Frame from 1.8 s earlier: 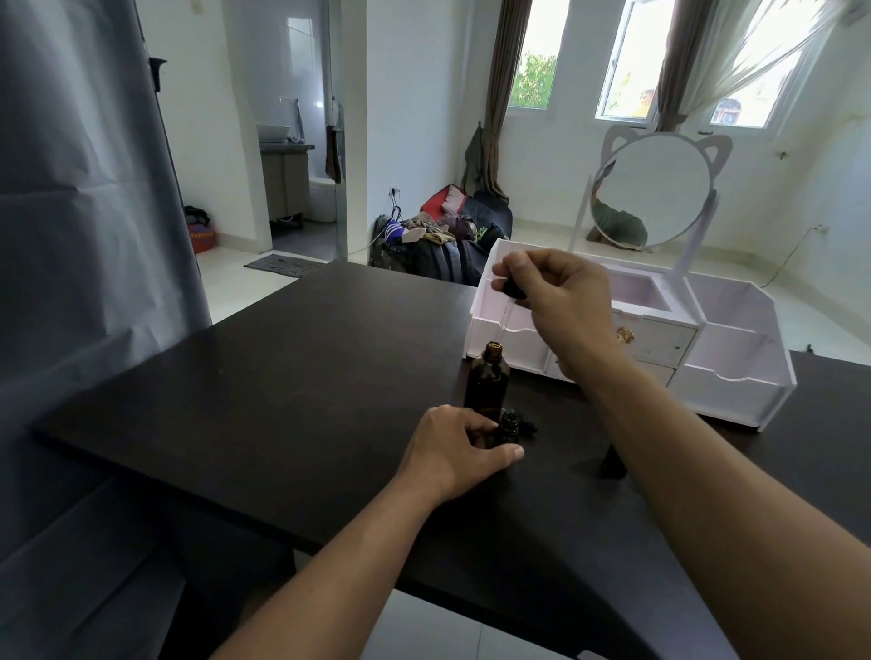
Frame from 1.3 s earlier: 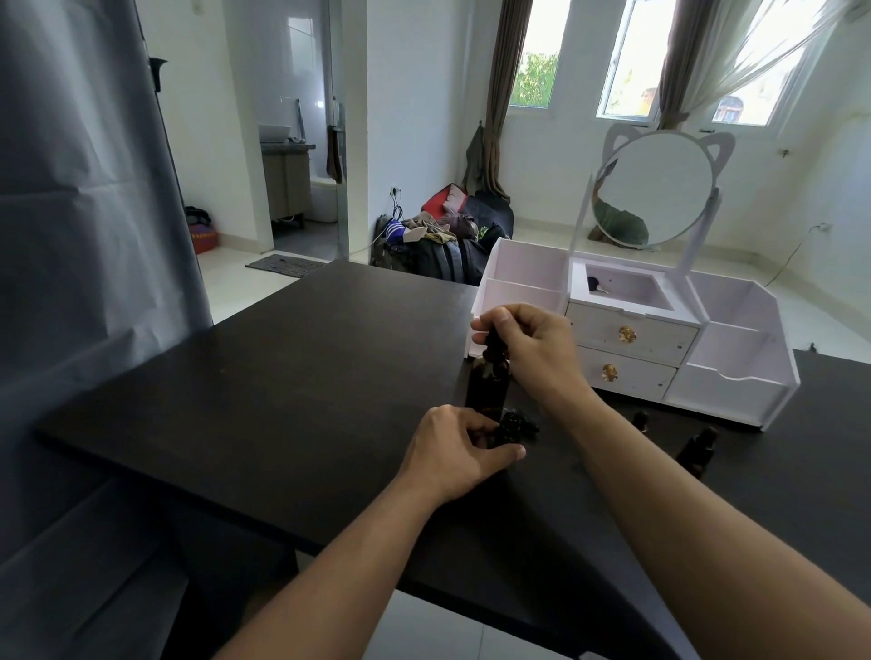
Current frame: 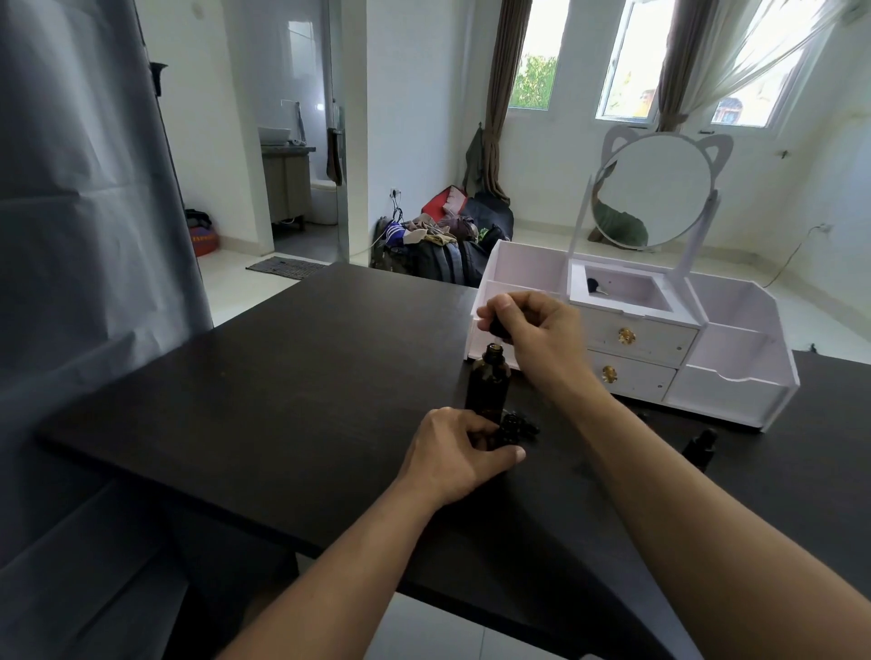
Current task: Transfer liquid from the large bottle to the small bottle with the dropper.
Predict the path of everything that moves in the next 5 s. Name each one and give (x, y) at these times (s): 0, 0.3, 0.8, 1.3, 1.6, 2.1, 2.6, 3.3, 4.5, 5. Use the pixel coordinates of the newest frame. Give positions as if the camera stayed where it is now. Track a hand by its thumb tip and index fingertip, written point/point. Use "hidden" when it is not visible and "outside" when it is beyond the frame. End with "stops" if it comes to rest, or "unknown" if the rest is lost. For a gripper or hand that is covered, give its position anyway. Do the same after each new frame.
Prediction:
large glass dropper with black cap: (499, 328) (531, 265) (534, 323) (526, 343) (522, 350) (533, 328) (527, 265) (496, 349) (498, 336) (540, 267)
right hand: (498, 299)/(483, 307) (534, 228)/(519, 236) (529, 287)/(519, 297) (521, 310)/(511, 320) (516, 316)/(505, 330) (529, 293)/(516, 302) (528, 228)/(515, 234) (497, 314)/(479, 322) (493, 306)/(483, 311) (537, 225)/(530, 230)

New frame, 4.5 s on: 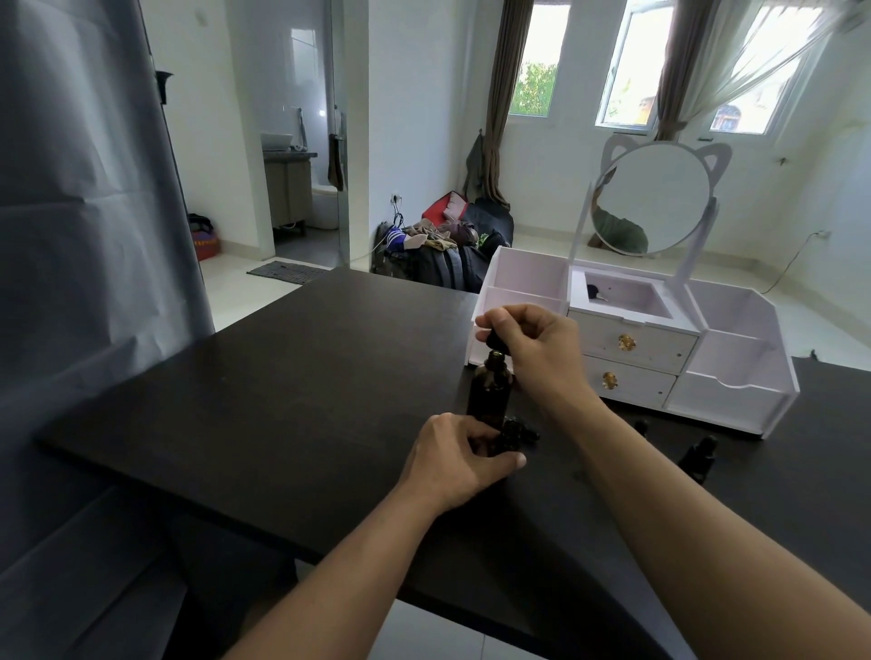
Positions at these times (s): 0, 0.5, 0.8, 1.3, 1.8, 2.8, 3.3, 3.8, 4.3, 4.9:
large glass dropper with black cap: (498, 343) (539, 275) (542, 324) (530, 358) (531, 360) (503, 333) (495, 360) (495, 360) (496, 358) (497, 353)
right hand: (493, 313)/(483, 317) (536, 234)/(530, 239) (537, 289)/(530, 292) (526, 324)/(513, 330) (527, 325)/(516, 334) (497, 302)/(488, 305) (489, 332)/(484, 333) (492, 340)/(486, 334) (492, 351)/(487, 338) (480, 355)/(494, 339)

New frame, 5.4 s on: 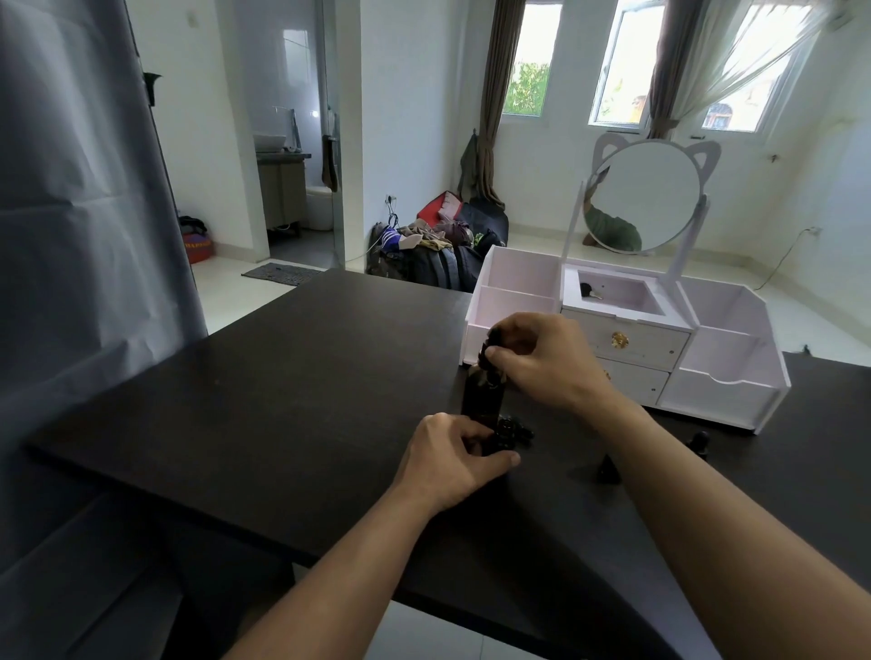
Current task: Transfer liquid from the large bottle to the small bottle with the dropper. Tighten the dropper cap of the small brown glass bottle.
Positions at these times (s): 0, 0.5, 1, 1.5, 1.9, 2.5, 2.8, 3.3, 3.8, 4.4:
small dropper with black cap: (523, 435) (523, 435) (522, 431) (542, 400) (537, 396) (507, 416) stops
right hand: (489, 347)/(488, 334) (478, 346)/(495, 341) (517, 414)/(507, 392) (543, 403)/(535, 388) (540, 392)/(517, 385) (518, 418)/(485, 407) (498, 421)/(491, 407) (496, 419)/(509, 410) (511, 423)/(491, 401) (508, 423)/(486, 404)

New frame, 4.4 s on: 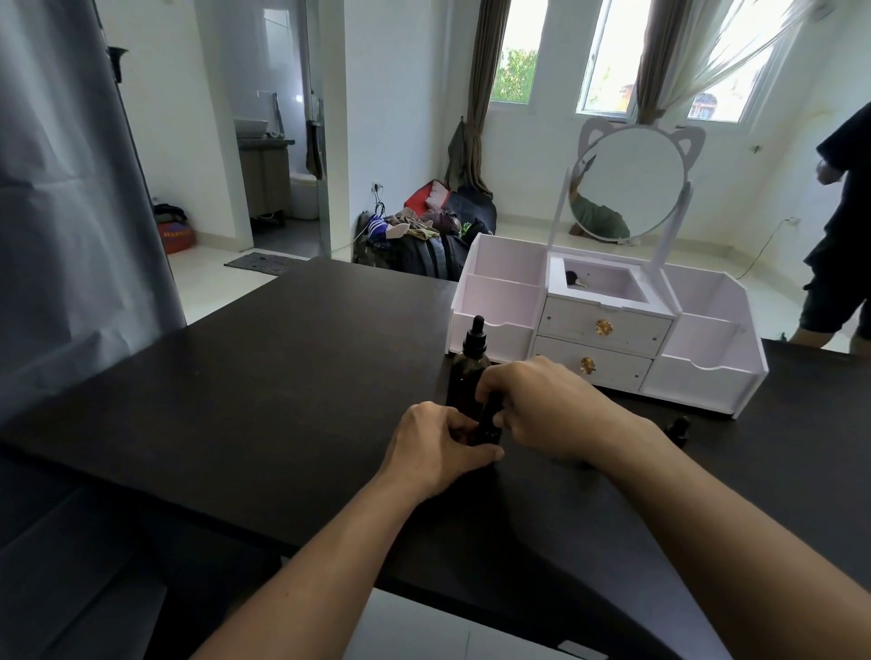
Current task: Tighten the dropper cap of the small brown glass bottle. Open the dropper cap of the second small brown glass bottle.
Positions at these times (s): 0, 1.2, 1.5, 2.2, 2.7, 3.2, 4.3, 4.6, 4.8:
small brown glass bottle: (485, 435) (486, 439) (485, 440) (491, 442) (511, 435) (530, 421) (529, 410) stops
small dropper with black cap: (491, 406) (493, 411) (492, 412) (498, 415) (516, 407) (534, 393) stops
small brown glass bottle: (597, 454) (597, 454) (597, 454) (597, 454) (597, 454) (597, 454) (607, 447) (581, 448) (539, 458)
small dropper with black cap: (615, 417) (615, 417) (615, 417) (615, 417) (615, 417) (615, 417) (616, 419) (591, 425) (548, 433)
left hand: (500, 446)/(482, 429) (501, 451)/(487, 440) (502, 452)/(485, 440) (507, 455)/(485, 421) (524, 446)/(495, 426) (541, 427)/(509, 448) (623, 456)/(596, 417) (592, 455)/(571, 424) (554, 469)/(527, 431)
right hand: (493, 412)/(471, 393) (488, 418)/(474, 405) (488, 418)/(481, 407) (533, 490)/(519, 446) (576, 549)/(540, 481) (603, 536)/(592, 482) (619, 524)/(634, 469) (623, 529)/(626, 479) (613, 544)/(611, 527)

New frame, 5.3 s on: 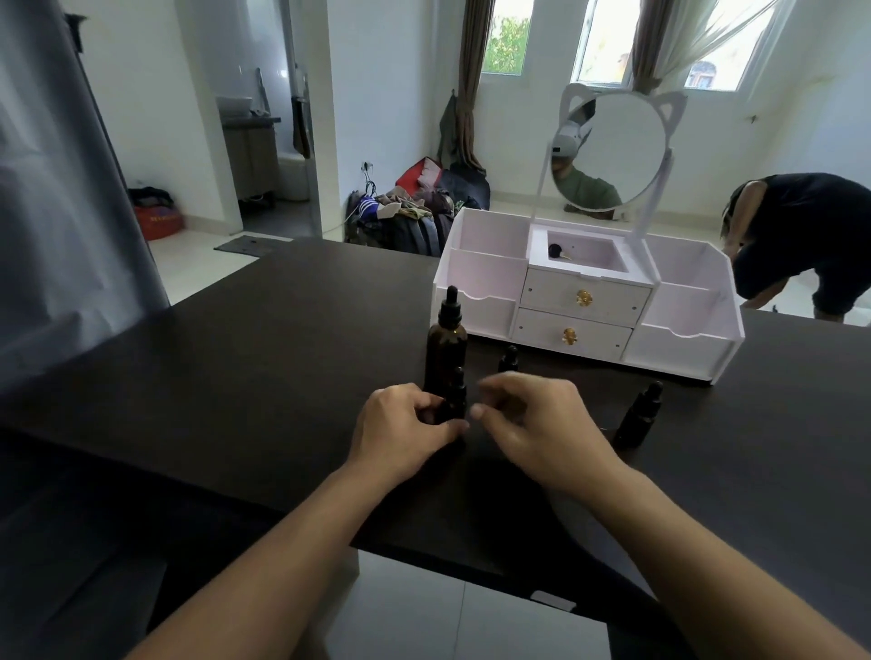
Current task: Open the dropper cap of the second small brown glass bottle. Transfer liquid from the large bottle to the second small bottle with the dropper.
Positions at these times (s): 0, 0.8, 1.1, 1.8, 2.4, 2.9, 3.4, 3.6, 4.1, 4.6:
small dropper with black cap: (457, 384) (459, 379) (457, 380) (457, 381) (455, 382) (459, 368) (553, 411) (552, 412) (543, 417) (532, 419)
left hand: (469, 420)/(449, 410) (467, 426)/(451, 420) (466, 425)/(449, 416) (464, 425)/(434, 427) (467, 423)/(450, 413) (468, 419)/(453, 410) (467, 417)/(447, 412) (468, 418)/(447, 401) (470, 419)/(449, 401) (468, 420)/(444, 394)
right hand: (473, 410)/(472, 378) (452, 390)/(445, 384) (450, 389)/(439, 369) (436, 388)/(452, 374) (470, 392)/(434, 375) (471, 376)/(437, 365) (542, 414)/(542, 402) (539, 417)/(548, 408) (524, 422)/(536, 407) (459, 306)/(473, 282)

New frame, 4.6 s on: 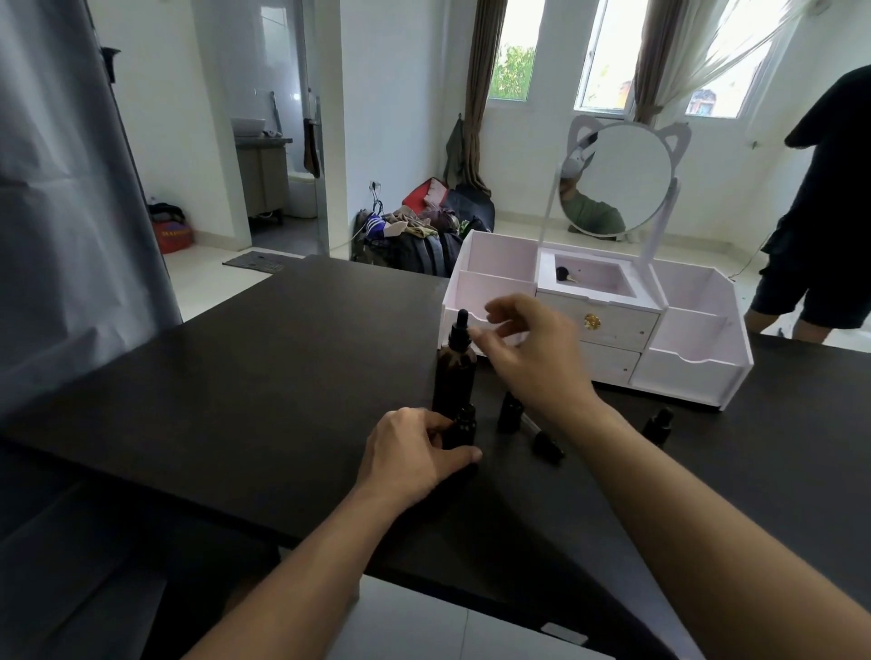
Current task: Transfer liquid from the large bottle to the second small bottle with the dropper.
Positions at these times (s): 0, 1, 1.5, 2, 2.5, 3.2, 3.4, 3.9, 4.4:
large glass dropper with black cap: (459, 337) (463, 320) (465, 313) (495, 249) (486, 327) (486, 333) (487, 323) (497, 256) (482, 256)
right hand: (471, 329)/(484, 306) (458, 296)/(452, 302) (461, 290)/(456, 291) (492, 215)/(487, 219) (478, 300)/(474, 298) (477, 307)/(475, 311) (482, 295)/(479, 298) (495, 223)/(491, 228) (477, 223)/(476, 227)

